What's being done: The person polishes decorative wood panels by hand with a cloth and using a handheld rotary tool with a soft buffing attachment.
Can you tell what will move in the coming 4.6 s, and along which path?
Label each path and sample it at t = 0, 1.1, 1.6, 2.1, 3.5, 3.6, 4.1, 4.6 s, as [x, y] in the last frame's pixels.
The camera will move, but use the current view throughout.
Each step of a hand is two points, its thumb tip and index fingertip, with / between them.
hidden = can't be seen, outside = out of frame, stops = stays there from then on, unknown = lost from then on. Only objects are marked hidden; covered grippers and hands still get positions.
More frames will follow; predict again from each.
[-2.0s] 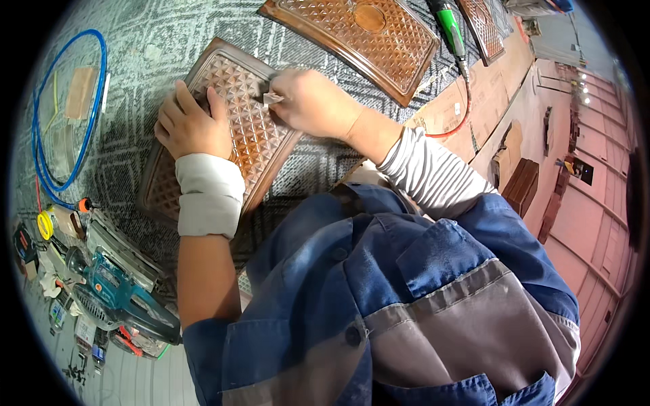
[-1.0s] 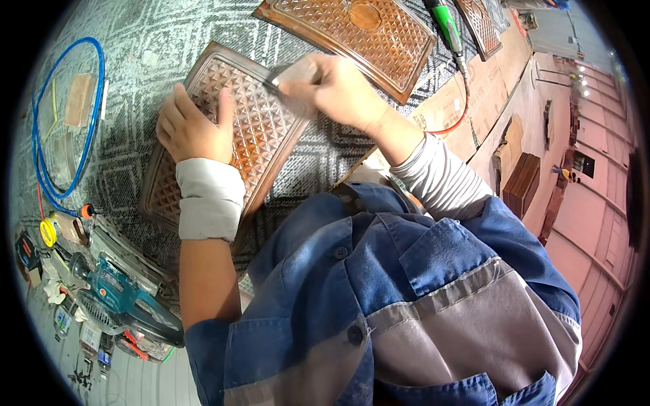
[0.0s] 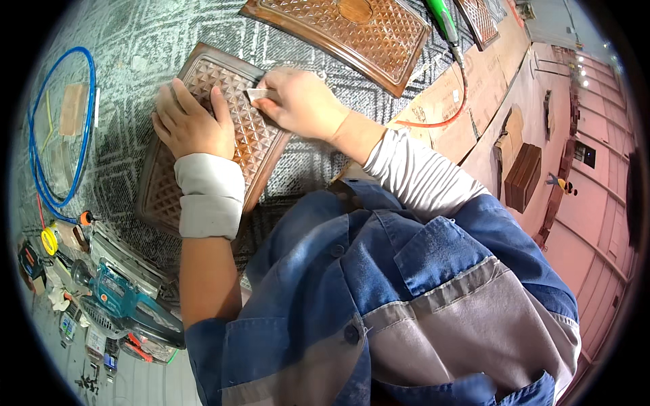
left hand: [216, 89]/[176, 78] [215, 89]/[176, 77] [216, 90]/[177, 78] [216, 90]/[177, 79] [227, 94]/[207, 67] stops

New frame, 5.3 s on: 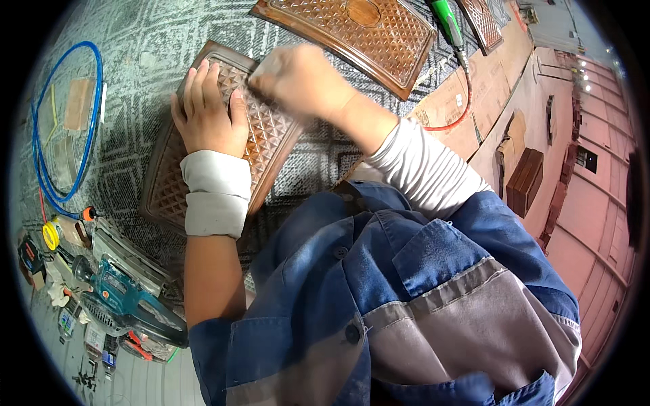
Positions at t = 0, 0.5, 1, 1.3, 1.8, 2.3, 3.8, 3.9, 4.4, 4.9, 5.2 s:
carved brown wooden panel: [221, 139] [221, 139] [221, 139] [236, 126] [241, 129] stops
small folded sandpaper piece: [269, 65] [261, 24] outside stops
green and black rotary tool with buffing wheel: [447, 18] [447, 18] [437, 6] [434, 6] [457, 77] [325, 157] [325, 159] [300, 185] [296, 207] [325, 176] [308, 180]
left hand: [234, 90]/[218, 63] [255, 102]/[219, 67] [173, 172]/[140, 176] [187, 167]/[155, 183] [196, 162]/[164, 181] [197, 188]/[177, 181] [191, 192]/[172, 175] stops
right hand: [256, 78]/[261, 74] [364, 2]/outside [423, 25]/[446, 20] [422, 22]/[438, 17] [445, 112]/[431, 85] [311, 188]/[319, 162] [309, 190]/[307, 180] [299, 209]/[296, 194] [301, 231]/[301, 208] [315, 202]/[324, 192] [320, 198]/[322, 181]

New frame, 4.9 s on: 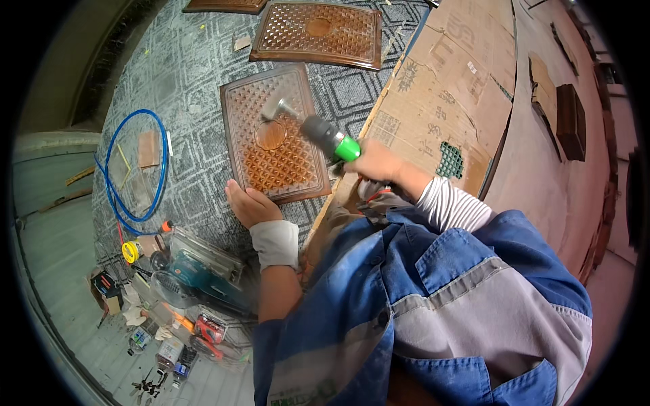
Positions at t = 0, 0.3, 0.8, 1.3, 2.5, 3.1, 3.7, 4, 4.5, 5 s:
green and black rotary tool with buffing wheel: [338, 143] [327, 150] [340, 126] [344, 153] [346, 171] [336, 134] [306, 189] [306, 193] [312, 177] [306, 196]
left hand: [248, 188]/[232, 180] [248, 189]/[230, 180] [249, 188]/[230, 178] [247, 189]/[229, 179] [249, 188]/[231, 180] [270, 200]/[235, 194] [280, 200]/[239, 202] [279, 201]/[241, 204] [276, 200]/[242, 203] [273, 202]/[238, 202]
right hand: [343, 170]/[351, 164] [346, 167]/[347, 156] [351, 159]/[351, 151] [367, 167]/[366, 157] [369, 182]/[368, 172] [353, 153]/[357, 145] [333, 196]/[332, 186] [331, 204]/[332, 197] [328, 204]/[330, 193] [332, 206]/[330, 199]

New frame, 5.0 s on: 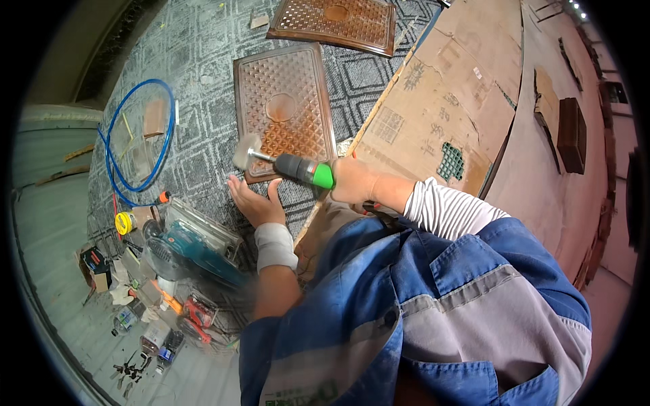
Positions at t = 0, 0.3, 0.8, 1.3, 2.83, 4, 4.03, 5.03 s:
green and black rotary tool with buffing wheel: [312, 173] [313, 178] [325, 160] [314, 192] [354, 132] [347, 109] [346, 110] [355, 150]
left hand: [277, 178]/[241, 175] [277, 180]/[240, 178] [277, 176]/[241, 176] [279, 174]/[244, 174] [279, 174]/[242, 174] [276, 174]/[252, 160] stops
right hand: [338, 184]/[336, 178] [342, 189]/[338, 182] [344, 187]/[344, 177] [339, 206]/[343, 199] [362, 160]/[367, 154] [358, 141]/[359, 138] [358, 141]/[359, 137] [368, 181]/[370, 170]

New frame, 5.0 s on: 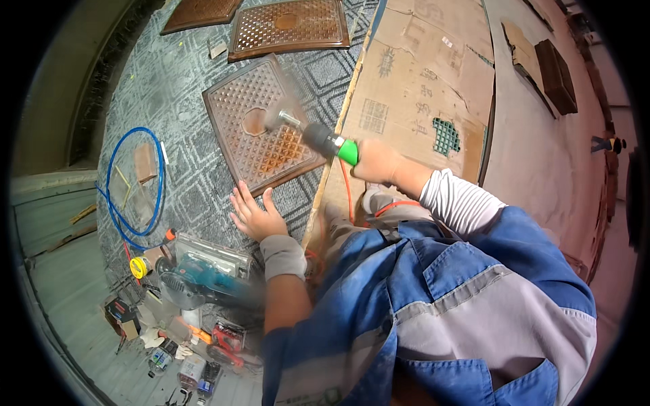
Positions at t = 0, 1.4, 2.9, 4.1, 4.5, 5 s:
carved brown wooden panel: [257, 122] [257, 122] [257, 122] [257, 122] [257, 122] [227, 166]
green and black rotary tool with buffing wheel: [338, 146] [337, 167] [354, 173] [358, 134] [401, 151] [411, 161]
left hand: [268, 188]/[241, 182] [274, 187]/[236, 185] [273, 188]/[236, 184] [263, 190]/[238, 186] [297, 121]/[293, 99] [239, 108]/[225, 118]
right hand: [358, 172]/[358, 161] [360, 193]/[360, 181] [380, 197]/[377, 186] [373, 164]/[374, 150] [406, 180]/[404, 163] [418, 190]/[417, 174]

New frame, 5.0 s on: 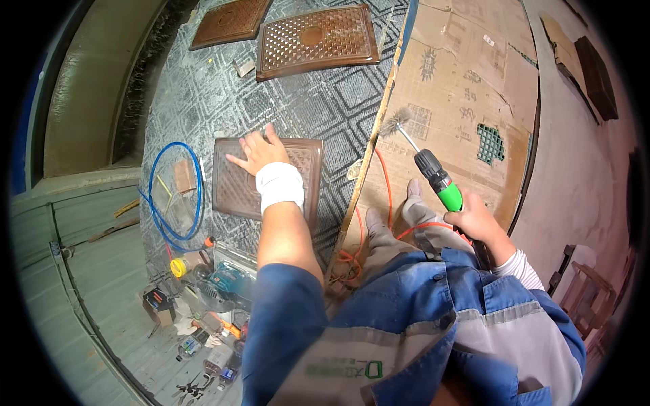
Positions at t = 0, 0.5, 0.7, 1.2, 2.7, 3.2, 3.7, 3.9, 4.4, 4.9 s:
carved brown wooden panel: [264, 181] [272, 180] [293, 163] [297, 154] stops
green and black rotary tool with buffing wheel: [443, 187] [427, 190] [425, 185] [408, 179] [410, 184] [369, 228] [369, 230] [401, 167] [356, 188] [306, 192]
white cloth dust mask: hidden hidden hidden hidden [176, 320] [224, 306] [246, 312] stops
left hand: [273, 126]/[261, 134] [245, 195]/[223, 212] [295, 200]/[259, 215] [345, 315]/[325, 306] [197, 307]/[197, 301] [227, 299]/[232, 313] [250, 219]/[246, 221] [281, 204]/[261, 205] [288, 214]/[270, 208] [289, 214]/[271, 207]
right hand: [446, 219]/[449, 201] [432, 221]/[434, 203] [431, 214]/[431, 200] [412, 212]/[414, 195] [413, 213]/[415, 192] [387, 245]/[394, 227] [387, 246]/[393, 227] [409, 201]/[414, 188] [379, 203]/[383, 187] [331, 204]/[333, 192]

